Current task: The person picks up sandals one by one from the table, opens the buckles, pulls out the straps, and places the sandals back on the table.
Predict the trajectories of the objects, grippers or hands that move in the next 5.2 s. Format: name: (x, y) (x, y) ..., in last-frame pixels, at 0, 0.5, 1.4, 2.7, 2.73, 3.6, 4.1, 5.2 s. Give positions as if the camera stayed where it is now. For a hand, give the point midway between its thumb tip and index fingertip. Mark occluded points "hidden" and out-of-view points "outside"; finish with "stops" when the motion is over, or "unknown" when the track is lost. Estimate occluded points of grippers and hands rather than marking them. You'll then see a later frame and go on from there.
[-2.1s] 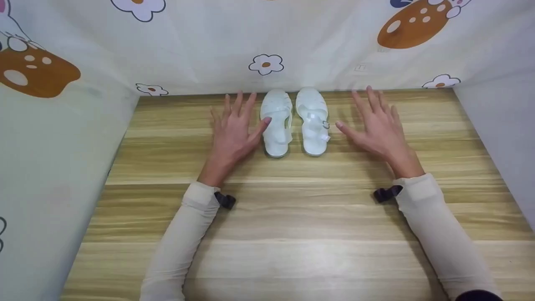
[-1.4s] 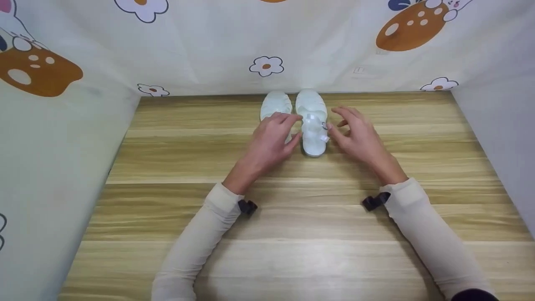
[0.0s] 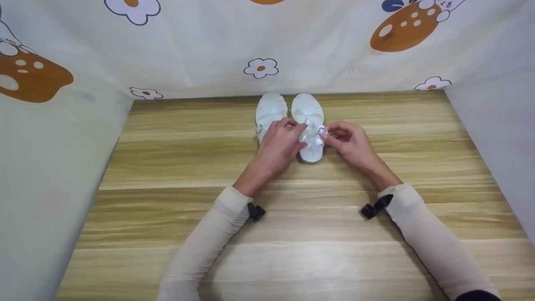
white buckle sandal: (309, 127) (310, 140) (309, 163) stops
left hand: (303, 137) (303, 152) (301, 183) (321, 174) stops
right hand: (319, 137) (322, 151) (322, 178) (329, 177) stops

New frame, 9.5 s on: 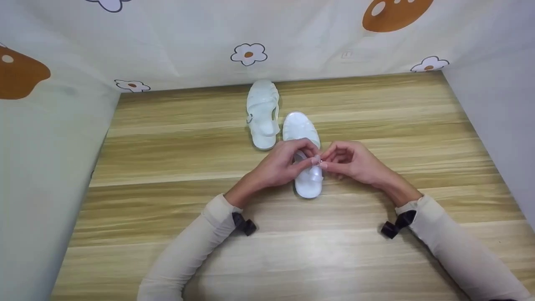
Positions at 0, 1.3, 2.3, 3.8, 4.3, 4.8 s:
left hand: (315, 161) (309, 169) (308, 172) (306, 174) (311, 172) (312, 170)

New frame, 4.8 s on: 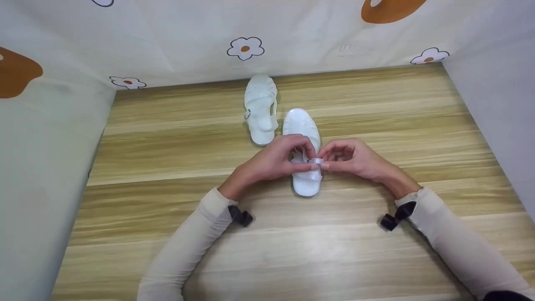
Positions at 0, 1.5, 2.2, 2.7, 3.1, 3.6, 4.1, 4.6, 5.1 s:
left hand: (311, 166) (310, 158) (314, 154) (315, 153) stops

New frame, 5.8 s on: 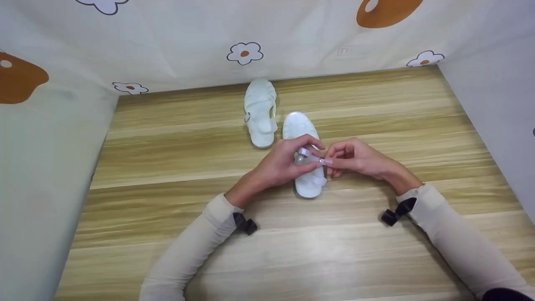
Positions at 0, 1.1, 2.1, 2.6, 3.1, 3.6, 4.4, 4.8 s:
white buckle sandal: (303, 154) (304, 154) (304, 155) (304, 154) (305, 154) (304, 155) (306, 140) (310, 121)
left hand: (318, 158) (317, 158) (311, 151) (310, 145) (300, 142) (295, 154) (299, 149) (305, 132)
right hand: (323, 167) (317, 163) (319, 163) (319, 164) (318, 164) (317, 162) (315, 152) (317, 133)

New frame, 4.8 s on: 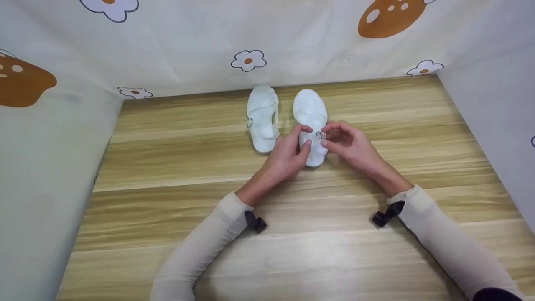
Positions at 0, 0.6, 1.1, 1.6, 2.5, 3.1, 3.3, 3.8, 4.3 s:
white buckle sandal: (312, 127) (307, 115) stops
white buckle sandal: (263, 119) (263, 119) (263, 119) (263, 119) (263, 119) (262, 119) (263, 120) (267, 119) (277, 139)
left hand: (307, 138) (307, 123) (312, 120) (292, 103) (251, 110) (249, 121) (249, 124) (254, 129) (265, 149)
right hand: (319, 139) (315, 122) (315, 121) (311, 109) (271, 120) (269, 127) (270, 129) (276, 135) (287, 157)

